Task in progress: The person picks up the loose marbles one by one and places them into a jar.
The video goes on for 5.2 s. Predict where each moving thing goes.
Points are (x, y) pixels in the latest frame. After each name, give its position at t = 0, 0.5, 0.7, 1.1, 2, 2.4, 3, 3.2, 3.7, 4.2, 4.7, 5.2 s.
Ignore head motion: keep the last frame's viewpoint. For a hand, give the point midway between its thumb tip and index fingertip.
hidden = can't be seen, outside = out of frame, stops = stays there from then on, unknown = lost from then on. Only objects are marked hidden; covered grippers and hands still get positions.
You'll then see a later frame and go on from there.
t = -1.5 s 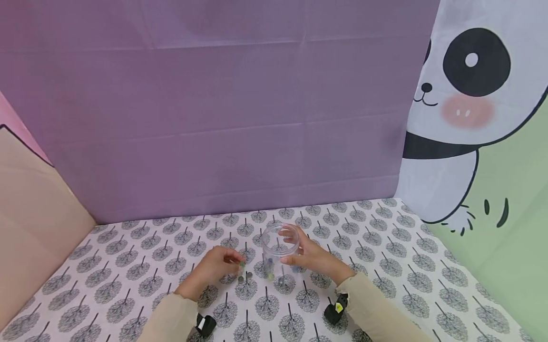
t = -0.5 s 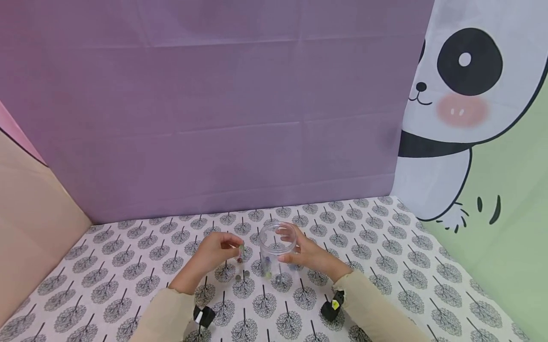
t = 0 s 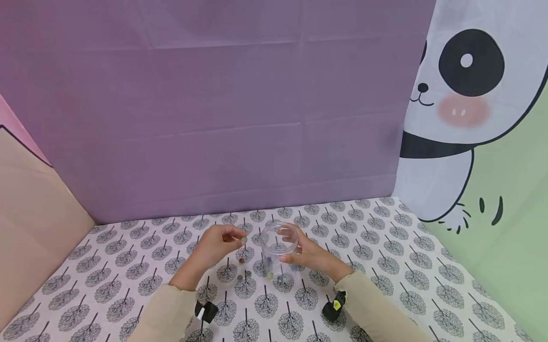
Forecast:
light green marble: (244, 239) (251, 235) (256, 234) (259, 233) (264, 233) hidden hidden hidden hidden hidden hidden hidden
left hand: (239, 238) (245, 234) (249, 232) (253, 232) (258, 233) (259, 234) (256, 234) (253, 235) (246, 238) (243, 240) (242, 242) (241, 247)

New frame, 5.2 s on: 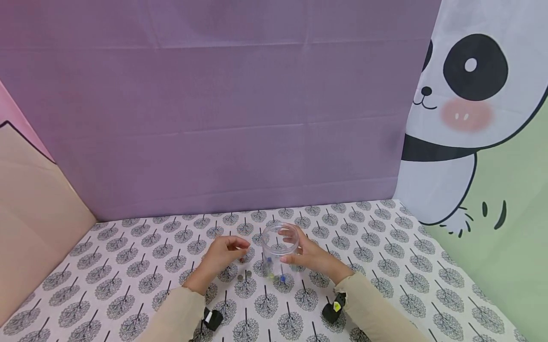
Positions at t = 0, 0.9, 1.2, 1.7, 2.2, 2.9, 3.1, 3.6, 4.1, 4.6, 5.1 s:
dark red marble: (242, 260) (242, 260) (242, 260) (243, 259) (243, 260) (244, 259) (244, 257) (245, 253) (247, 247) (249, 244) (251, 239)
left hand: (242, 246) (239, 253) (239, 255) (237, 257) (237, 258) (237, 258) (237, 257) (238, 251) (241, 245) (243, 242) (246, 238)

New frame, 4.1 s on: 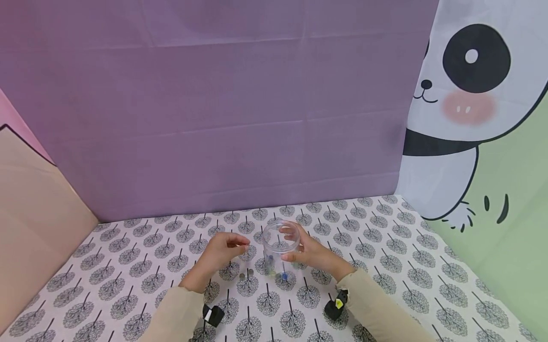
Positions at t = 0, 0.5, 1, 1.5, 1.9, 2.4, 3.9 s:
dark red marble: (248, 246) (250, 243) (252, 237) (251, 232) (251, 228) (257, 230) (265, 235)
left hand: (242, 244) (244, 241) (247, 237) (245, 231) (245, 227) (251, 228) (260, 234)

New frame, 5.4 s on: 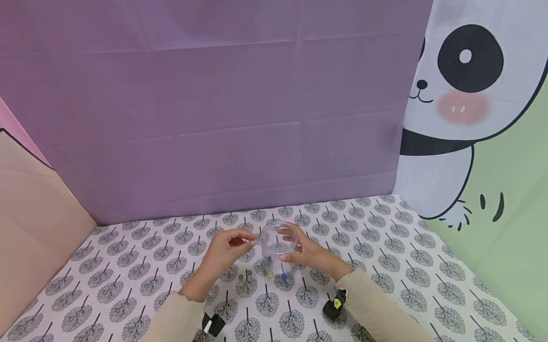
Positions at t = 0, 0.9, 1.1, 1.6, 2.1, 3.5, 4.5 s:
left hand: (249, 241) (241, 254) (240, 257) (238, 261) (237, 264) (236, 276) (239, 270)

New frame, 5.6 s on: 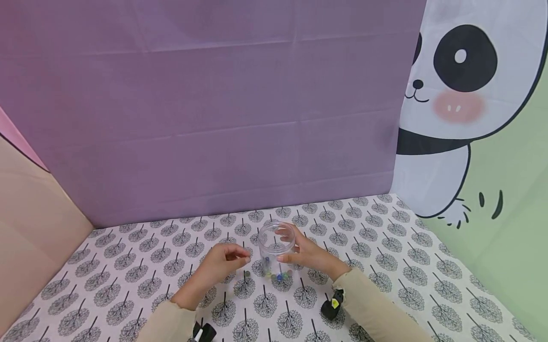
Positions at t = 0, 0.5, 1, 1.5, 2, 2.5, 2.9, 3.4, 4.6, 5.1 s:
gray-brown glass marble: (249, 257) (251, 252) (252, 246) (255, 239) (259, 236) (262, 236) (264, 236) hidden hidden hidden
left hand: (244, 255) (245, 251) (247, 245) (248, 238) (254, 236) (256, 236) (258, 236) (257, 237) (249, 242) (246, 248)

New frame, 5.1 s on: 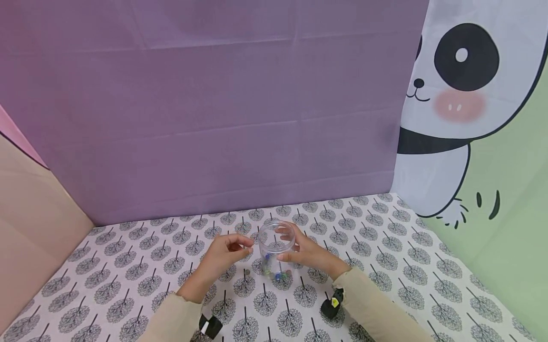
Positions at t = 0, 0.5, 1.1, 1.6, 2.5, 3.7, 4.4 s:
left hand: (246, 246) (246, 250) (245, 256) (244, 259) (243, 263) (242, 269) (242, 270)

